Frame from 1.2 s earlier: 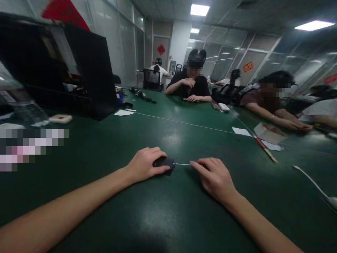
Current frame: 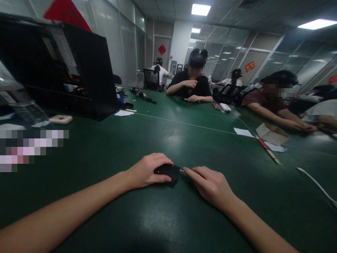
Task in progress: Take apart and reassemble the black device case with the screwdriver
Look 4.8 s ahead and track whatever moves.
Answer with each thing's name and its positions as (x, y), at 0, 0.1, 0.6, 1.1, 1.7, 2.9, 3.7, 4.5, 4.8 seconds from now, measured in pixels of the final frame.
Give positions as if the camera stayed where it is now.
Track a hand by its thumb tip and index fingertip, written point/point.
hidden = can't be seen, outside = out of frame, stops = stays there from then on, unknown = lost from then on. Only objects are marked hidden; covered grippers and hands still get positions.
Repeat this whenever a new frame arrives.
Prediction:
orange and black screwdriver: (182, 171) (183, 172) (188, 179) (187, 177) hidden (212, 201) stops
black case cover: (167, 171) (169, 174) (170, 175) (172, 179) (172, 179) (149, 142) (159, 148) (157, 150) (160, 155)
black device body with green circuit board: (170, 181) (172, 185) (172, 188) (175, 192) (174, 193) (167, 179) (157, 191) (179, 169) (180, 172)
left hand: (171, 181)/(174, 167) (171, 185)/(176, 167) (169, 190)/(173, 169) (171, 192)/(176, 173) (173, 192)/(173, 172) (155, 143)/(156, 141) (157, 149)/(156, 149) (160, 156)/(162, 144) (158, 151)/(167, 150)
right hand: (195, 177)/(185, 170) (194, 178)/(185, 170) (188, 181)/(179, 172) (186, 181)/(177, 174) (190, 186)/(180, 177) (171, 182)/(173, 177) (156, 211)/(155, 179) (185, 178)/(175, 162) (179, 180)/(178, 162)

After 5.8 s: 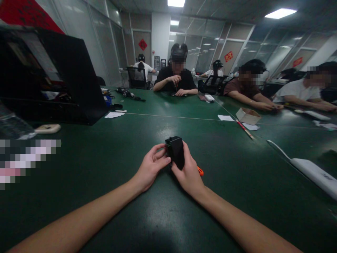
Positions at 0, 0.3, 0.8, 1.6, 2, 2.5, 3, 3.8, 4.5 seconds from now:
orange and black screwdriver: (200, 171) (200, 171) (200, 171) (200, 171) (200, 171) (200, 171) (200, 171) (190, 159) (201, 148)
black case cover: (168, 151) (168, 151) (166, 151) (165, 161) (163, 160) (169, 152) (173, 161) (162, 139) (167, 140)
black device body with green circuit board: (176, 153) (175, 153) (174, 154) (168, 167) (166, 169) (165, 156) (171, 163) (158, 140) (164, 140)
left hand: (172, 158)/(167, 145) (172, 158)/(165, 145) (172, 157)/(166, 145) (159, 145)/(163, 155) (169, 156)/(170, 143) (171, 155)/(171, 143) (173, 163)/(176, 152) (168, 143)/(166, 144) (171, 146)/(169, 146)
right hand: (173, 160)/(178, 139) (174, 162)/(179, 139) (169, 169)/(175, 140) (170, 171)/(168, 147) (169, 171)/(164, 149) (172, 159)/(167, 147) (175, 170)/(174, 155) (191, 165)/(192, 163) (205, 156)/(209, 153)

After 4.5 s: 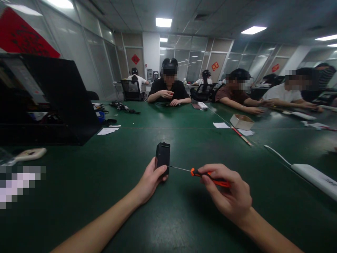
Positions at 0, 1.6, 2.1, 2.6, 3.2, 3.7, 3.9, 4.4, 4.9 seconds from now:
orange and black screwdriver: (200, 174) hidden (200, 172) (200, 174) (194, 172) (192, 172) (191, 170) (189, 168) (174, 170)
black case cover: (164, 158) (165, 159) (164, 159) (163, 159) (164, 159) (163, 158) (162, 158) (160, 157) (150, 148)
black device body with green circuit board: (160, 158) (160, 158) (159, 158) (159, 159) (159, 158) (158, 157) (158, 157) (155, 156) (145, 148)
left hand: (168, 164)/(166, 164) (168, 166)/(166, 163) (167, 166)/(166, 163) (168, 165)/(166, 164) (169, 166)/(167, 163) (168, 165)/(165, 162) (167, 165)/(165, 163) (164, 162)/(162, 160) (149, 153)/(148, 152)

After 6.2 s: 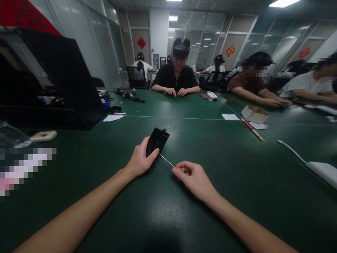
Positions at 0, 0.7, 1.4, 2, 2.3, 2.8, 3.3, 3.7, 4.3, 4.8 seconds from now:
orange and black screwdriver: (176, 169) (174, 167) (183, 163) (182, 164) (182, 165) (177, 167) (177, 167) (176, 167) (185, 161) (184, 161)
black case cover: (158, 142) (154, 141) (157, 144) (157, 144) (157, 145) (156, 144) (157, 144) (156, 144) (161, 148) (169, 157)
black device body with green circuit board: (155, 141) (157, 143) (162, 145) (163, 146) (163, 146) (163, 145) (163, 145) (162, 145) (164, 150) (164, 160)
left hand: (159, 148)/(156, 141) (157, 149)/(154, 141) (160, 151)/(158, 143) (161, 152)/(160, 145) (161, 153)/(159, 145) (161, 151)/(158, 142) (161, 151)/(158, 142) (160, 150)/(158, 144) (162, 148)/(163, 146) (171, 168)/(164, 144)
right hand: (172, 167)/(173, 173) (173, 166)/(173, 175) (179, 164)/(175, 159) (178, 165)/(175, 163) (177, 164)/(175, 165) (176, 162)/(175, 176) (176, 162)/(174, 170) (176, 161)/(174, 173) (178, 164)/(180, 160) (172, 173)/(175, 161)

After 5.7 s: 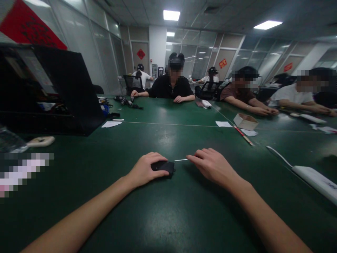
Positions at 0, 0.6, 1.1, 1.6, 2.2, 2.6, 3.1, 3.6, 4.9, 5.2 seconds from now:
orange and black screwdriver: (186, 160) (178, 169) (174, 167) (180, 169) (177, 171) (184, 173) (178, 171) (171, 171) (196, 173) (196, 173)
black case cover: (164, 167) (164, 166) (169, 174) (165, 177) (166, 181) (167, 182) (166, 181) (165, 179) (150, 155) (145, 154)
black device body with green circuit board: (166, 173) (166, 174) (171, 183) (167, 187) (168, 190) (167, 192) (167, 191) (167, 190) (160, 188) (154, 189)
left hand: (168, 173)/(168, 161) (168, 171)/(167, 161) (170, 184)/(171, 165) (161, 182)/(165, 171) (162, 185)/(165, 173) (161, 184)/(167, 175) (161, 185)/(167, 173) (161, 185)/(166, 172) (149, 157)/(157, 154) (143, 159)/(152, 154)
right hand: (194, 161)/(187, 158) (184, 171)/(178, 169) (185, 169)/(178, 165) (188, 170)/(183, 168) (186, 174)/(182, 171) (191, 175)/(190, 176) (185, 174)/(184, 173) (180, 174)/(174, 170) (165, 180)/(165, 180) (160, 189)/(154, 185)

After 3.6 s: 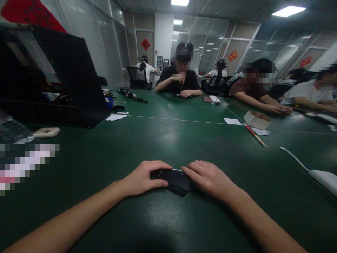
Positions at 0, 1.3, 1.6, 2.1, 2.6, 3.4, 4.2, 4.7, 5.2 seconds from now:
orange and black screwdriver: (180, 171) (208, 175) stops
black case cover: (173, 179) (158, 152) (153, 152) (146, 154) (151, 147) (172, 172) (173, 170) stops
black device body with green circuit board: (175, 190) (167, 187) (162, 188) (161, 187) (173, 171) (174, 179) (173, 176) stops
left hand: (169, 185)/(174, 170) (157, 154)/(165, 151) (151, 156)/(159, 151) (142, 162)/(153, 150) (148, 149)/(157, 144) (164, 181)/(170, 161) (166, 179)/(171, 163) (165, 177)/(170, 157) (159, 161)/(166, 155)
right hand: (189, 174)/(182, 169) (173, 179)/(172, 179) (168, 189)/(161, 184) (171, 192)/(166, 179) (182, 166)/(181, 162) (179, 168)/(177, 163) (181, 167)/(176, 159) stops

